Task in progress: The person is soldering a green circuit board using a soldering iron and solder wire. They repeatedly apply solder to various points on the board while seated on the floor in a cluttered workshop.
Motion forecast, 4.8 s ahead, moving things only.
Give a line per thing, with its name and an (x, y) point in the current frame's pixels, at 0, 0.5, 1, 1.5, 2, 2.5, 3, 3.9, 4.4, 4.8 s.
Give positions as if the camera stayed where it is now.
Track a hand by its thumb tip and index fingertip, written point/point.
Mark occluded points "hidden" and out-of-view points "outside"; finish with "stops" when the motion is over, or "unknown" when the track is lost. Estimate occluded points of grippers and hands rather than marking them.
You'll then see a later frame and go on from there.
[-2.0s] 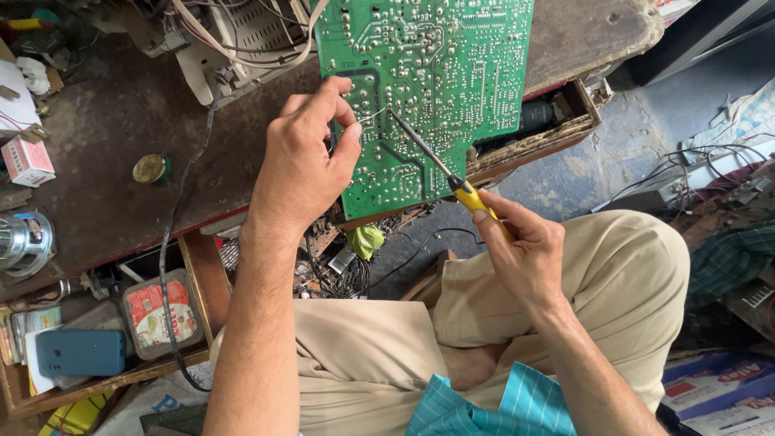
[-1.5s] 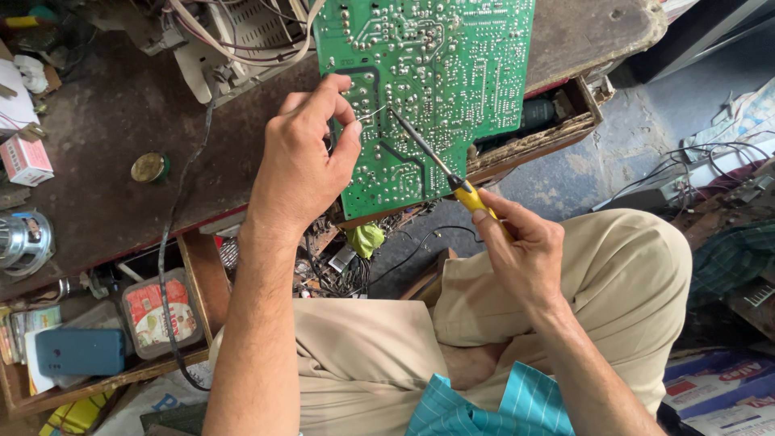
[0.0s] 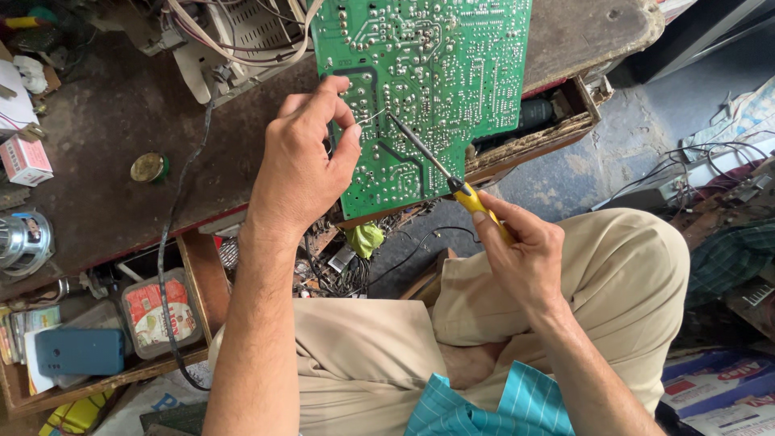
yellow-handled soldering iron: (461, 190) (454, 195) (457, 192) (457, 192) (519, 164) (495, 188) (443, 201) (440, 201) (431, 205) (441, 199)
left hand: (356, 127)/(353, 95) (358, 131)/(347, 124) (358, 133)/(348, 133) (360, 133)/(350, 133) (349, 127)/(349, 103) (350, 128)/(348, 98) (353, 126)/(347, 115) stops
right hand: (481, 214)/(484, 191) (480, 218)/(470, 204) (482, 215)/(474, 198) (481, 215)/(474, 199) (555, 214)/(537, 190) (510, 229)/(519, 206) (458, 232)/(462, 209) (453, 233)/(457, 208) (440, 242)/(438, 221) (454, 233)/(460, 210)

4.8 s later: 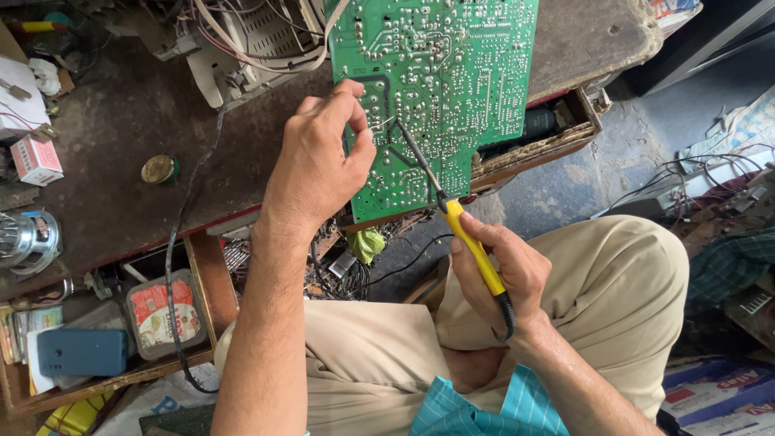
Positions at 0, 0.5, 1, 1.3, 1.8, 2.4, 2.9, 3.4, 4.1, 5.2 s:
yellow-handled soldering iron: (448, 206) (447, 208) (450, 203) (501, 194) (522, 158) (466, 199) (460, 199) (459, 198) (462, 199) (515, 173)
thin silver solder wire: (374, 128) (372, 128) (373, 128) (371, 127) (372, 129) (374, 129) (374, 129) (375, 129) (301, 186) hidden
left hand: (365, 131)/(357, 124) (362, 134)/(354, 130) (363, 131)/(356, 125) (363, 133)/(357, 128) (365, 132)/(356, 126) (364, 133)/(357, 130) (363, 131)/(356, 129) (365, 133)/(358, 130) (304, 199)/(301, 197) outside
right hand: (461, 239)/(467, 217) (460, 241)/(467, 219) (463, 240)/(468, 217) (525, 228)/(532, 210) (518, 209)/(533, 173) (476, 225)/(485, 201) (473, 222)/(476, 196) (474, 222)/(474, 193) (474, 223)/(478, 196) (517, 219)/(519, 192)

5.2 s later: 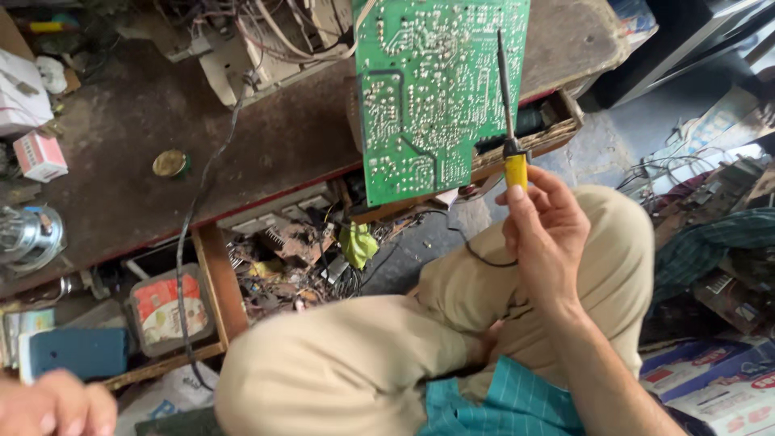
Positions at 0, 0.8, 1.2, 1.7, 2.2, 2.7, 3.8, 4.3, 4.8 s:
yellow-handled soldering iron: (513, 156) (493, 161) (480, 179) (495, 168) (506, 161) (494, 159) (466, 167) stops
thin silver solder wire: hidden (367, 140) (349, 133) (352, 104) (136, 186) (293, 111) (384, 113) (382, 112) (340, 101)
left hand: outside (367, 142)/(355, 141) (375, 110)/(362, 118) (359, 100)/(346, 103) (146, 177)/(135, 180) (287, 122)/(279, 127) (383, 118)/(372, 116) (381, 116)/(370, 116) (341, 108)/(329, 109)
right hand: (517, 195)/(517, 174) (500, 191)/(514, 166) (483, 206)/(499, 184) (500, 195)/(514, 174) (507, 186)/(520, 174) (498, 187)/(514, 166) (477, 188)/(486, 166) (471, 189)/(480, 167) (471, 191)/(479, 169)

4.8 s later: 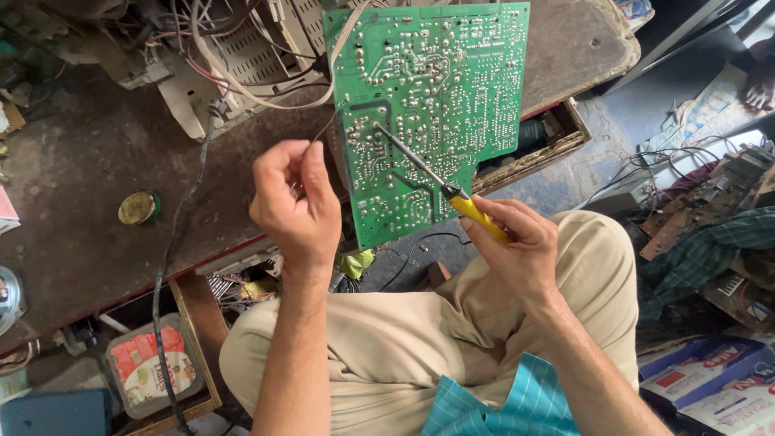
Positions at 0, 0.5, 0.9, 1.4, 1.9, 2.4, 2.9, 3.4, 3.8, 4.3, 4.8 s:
yellow-handled soldering iron: (455, 197) (459, 197) (456, 197) (460, 196) (457, 197) (456, 199) (455, 198) (468, 180) (468, 181) (466, 185) (469, 176)
thin silver solder wire: (314, 140) (365, 154) (364, 153) (365, 149) (367, 150) (367, 149) (366, 146) (369, 146) (370, 147) (308, 147) (372, 151)
left hand: (316, 148)/(302, 150) (364, 158)/(349, 162) (366, 158)/(350, 160) (364, 154)/(348, 158) (366, 154)/(351, 158) (366, 154)/(351, 157) (366, 152)/(351, 155) (366, 152)/(355, 155) (366, 153)/(355, 154) (308, 156)/(295, 155) (372, 157)/(355, 159)
right hand: (468, 222)/(476, 199) (469, 222)/(477, 198) (469, 221)/(472, 197) (473, 221)/(482, 197) (468, 222)/(476, 197) (467, 224)/(475, 200) (466, 221)/(473, 200) (484, 202)/(488, 174) (484, 205)/(489, 178) (480, 208)/(483, 183) (483, 198)/(489, 171)

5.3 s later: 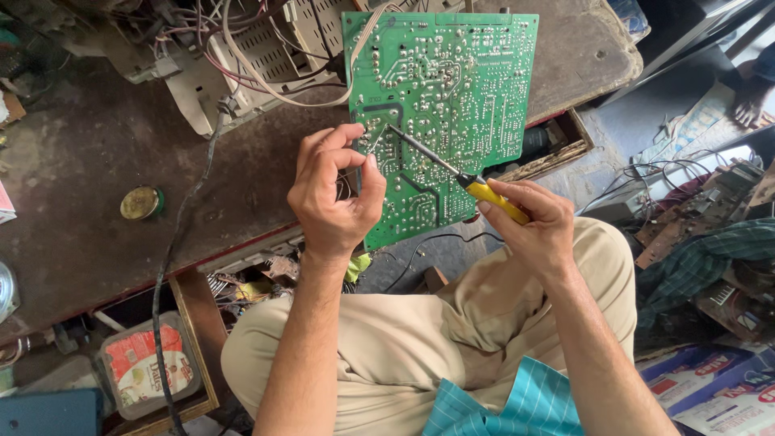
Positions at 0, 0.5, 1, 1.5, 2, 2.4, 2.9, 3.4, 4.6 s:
yellow-handled soldering iron: (471, 184) (473, 187) (468, 189) (465, 191) (494, 146) (508, 116) (508, 91) (493, 66) (473, 199)
thin silver solder wire: (372, 150) (370, 150) (376, 150) (376, 148) (374, 171) stops
left hand: (371, 155)/(357, 160) (369, 154)/(357, 160) (375, 156)/(363, 158) (374, 154)/(363, 156) (373, 176)/(360, 175) stops
right hand: (483, 205)/(490, 182) (486, 208)/(495, 185) (482, 212)/(489, 189) (478, 213)/(485, 190) (516, 161)/(512, 147) (539, 124)/(535, 115) (551, 85)/(539, 83) (537, 68)/(544, 62) (487, 226)/(496, 202)

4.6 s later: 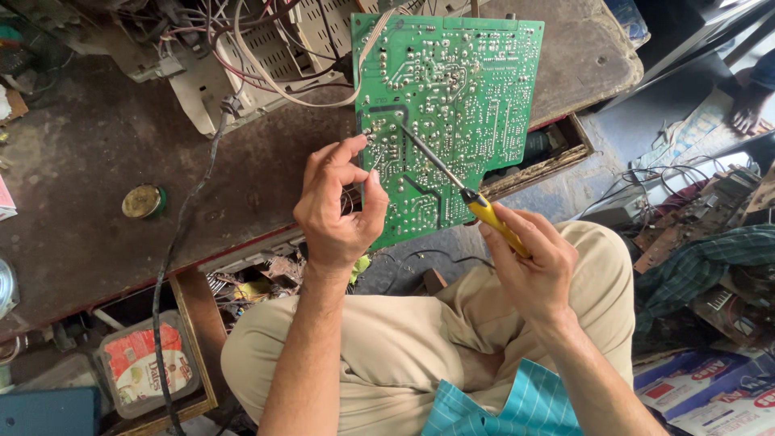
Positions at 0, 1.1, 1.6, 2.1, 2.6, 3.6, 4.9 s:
yellow-handled soldering iron: (475, 202) (459, 210) (468, 209) (458, 209) stops
thin silver solder wire: (374, 167) (374, 168) (372, 167) (374, 167) (373, 166) (262, 147) (320, 154)
left hand: (374, 172)/(360, 173) (373, 173)/(359, 175) (372, 171)/(360, 174) (373, 171)/(361, 173) (372, 172)/(360, 175) (265, 159)/(261, 161) (323, 163)/(307, 163)
right hand: (488, 229)/(497, 205) (470, 235)/(478, 213) (478, 234)/(489, 210) (469, 235)/(479, 212) stops

